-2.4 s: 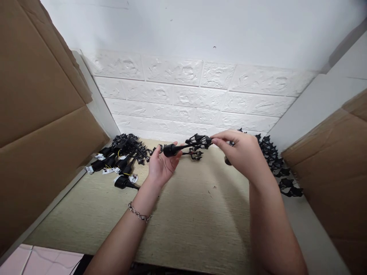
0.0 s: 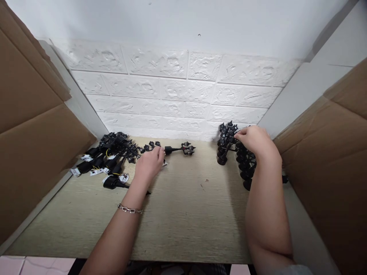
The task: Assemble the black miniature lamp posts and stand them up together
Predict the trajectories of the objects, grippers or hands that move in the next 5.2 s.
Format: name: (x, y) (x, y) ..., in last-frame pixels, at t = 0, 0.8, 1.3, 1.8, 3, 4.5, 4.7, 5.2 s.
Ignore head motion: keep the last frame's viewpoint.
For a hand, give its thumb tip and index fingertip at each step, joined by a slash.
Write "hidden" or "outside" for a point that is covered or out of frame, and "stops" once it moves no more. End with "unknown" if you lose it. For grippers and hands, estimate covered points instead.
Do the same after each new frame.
black miniature lamp post: (154, 147) (154, 147) (155, 148) (166, 137) (136, 143) (135, 151) (135, 152) (145, 149)
left hand: (162, 151)/(160, 154) (165, 157)/(163, 159) (164, 155)/(164, 157) (166, 145)/(164, 140) (146, 140)/(157, 142) (164, 147)/(168, 147) (162, 147)/(168, 147) (156, 140)/(169, 147)
right hand: (238, 137)/(235, 140) (238, 127)/(234, 134) (236, 126)/(230, 133) (228, 128)/(221, 133) (166, 153)/(160, 142) (169, 156)/(161, 144) (170, 155)/(162, 143) (163, 158)/(161, 145)

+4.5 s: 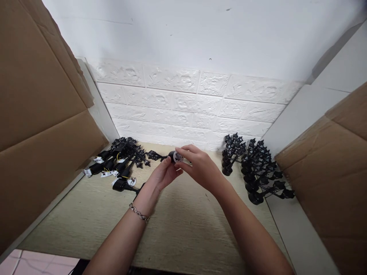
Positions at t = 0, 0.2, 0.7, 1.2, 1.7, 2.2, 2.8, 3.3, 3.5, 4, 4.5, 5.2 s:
black miniature lamp post: (163, 157) (163, 157) (170, 155) (172, 156) (178, 152) (183, 154) (180, 153) stops
left hand: (174, 154)/(177, 154) (173, 154)/(178, 154) (167, 147)/(178, 154) (166, 148)/(176, 155) (170, 148)/(179, 165) (179, 154)/(179, 145) (182, 156)/(181, 146) (183, 157)/(181, 146) (183, 158)/(181, 147) (183, 158)/(182, 147) (182, 156)/(181, 147) (176, 152)/(178, 150)
right hand: (179, 163)/(172, 151) (180, 162)/(173, 150) (173, 164)/(172, 152) (168, 164)/(173, 152) (178, 159)/(179, 149) (182, 158)/(181, 150) (184, 150)/(180, 148) (182, 150)/(176, 147) (182, 151)/(176, 149) (181, 151)/(176, 150) (181, 149)/(178, 146) (181, 152)/(176, 146)

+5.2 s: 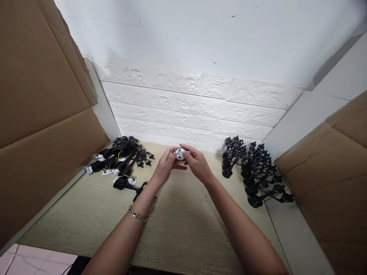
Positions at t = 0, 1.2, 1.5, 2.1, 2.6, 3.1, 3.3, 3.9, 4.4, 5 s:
black miniature lamp post: (181, 154) (181, 154) (178, 154) (170, 148) (171, 147) (194, 148) (218, 156) (233, 170) (236, 170) (237, 171)
left hand: (177, 152)/(179, 151) (176, 153)/(180, 146) (170, 149)/(176, 147) (151, 148)/(160, 142) (156, 150)/(162, 143) (171, 155)/(175, 154) (171, 155)/(175, 154) (180, 159)/(185, 160) (185, 163)/(188, 165) (186, 163)/(189, 166)
right hand: (183, 152)/(178, 147) (177, 155)/(172, 151) (187, 147)/(182, 143) (195, 146)/(192, 149) (195, 143)/(194, 147) (215, 139)/(214, 142) (224, 143)/(222, 147) (239, 160)/(240, 163) (245, 161)/(247, 166) (246, 162)/(248, 166)

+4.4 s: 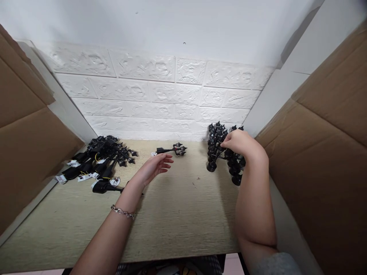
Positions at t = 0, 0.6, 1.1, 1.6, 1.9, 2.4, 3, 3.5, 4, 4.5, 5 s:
black miniature lamp post: (116, 160) (116, 160) (116, 160) (116, 160) (116, 160) (116, 160) (121, 152) (138, 136) (154, 140) (156, 142) (159, 152)
left hand: (167, 156)/(172, 158) (169, 156)/(173, 159) (157, 151)/(160, 151) (146, 161)/(142, 156) (142, 163)/(140, 159) (134, 163)/(138, 151) (133, 152)/(135, 143) (130, 141)/(124, 132) (132, 145)/(135, 136) (133, 144)/(135, 138) (156, 157)/(161, 142)
right hand: (224, 146)/(227, 150) (225, 147)/(227, 150) (224, 147)/(225, 149) (224, 145)/(225, 148) (224, 145)/(225, 148) (224, 145)/(226, 149) (220, 144)/(223, 146) (223, 134)/(224, 138) (171, 146)/(174, 127) (172, 148)/(168, 136) (168, 156)/(154, 151)

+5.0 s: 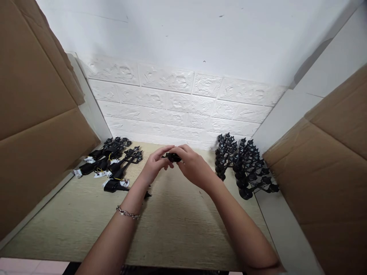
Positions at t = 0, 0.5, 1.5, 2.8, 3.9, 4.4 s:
black miniature lamp post: (173, 157) (162, 148) (170, 151) (170, 153) (172, 153) (172, 155)
left hand: (169, 161)/(175, 147) (168, 154)/(167, 142) (174, 157)/(172, 144) (175, 159)/(170, 146) (175, 155)/(172, 147) (176, 156)/(172, 150)
right hand: (181, 161)/(169, 155) (172, 160)/(172, 140) (178, 155)/(174, 143) (169, 156)/(167, 146) (177, 148)/(169, 146) (177, 150)/(170, 148)

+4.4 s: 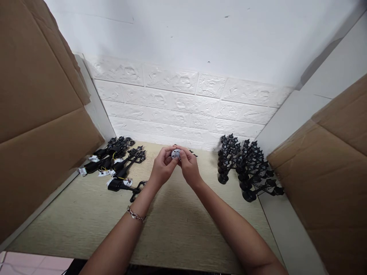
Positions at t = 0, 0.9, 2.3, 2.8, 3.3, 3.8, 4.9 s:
black miniature lamp post: (176, 155) (177, 154) (178, 158) (177, 165) (177, 164) (178, 164) (176, 160)
left hand: (179, 157)/(176, 150) (179, 156)/(177, 145) (176, 152)/(181, 152) (175, 153)/(182, 157) stops
right hand: (180, 150)/(173, 148) (182, 148)/(175, 142) (183, 149)/(176, 148) (183, 153)/(173, 155) (182, 154)/(175, 156) (182, 153)/(175, 157) (180, 151)/(178, 149)

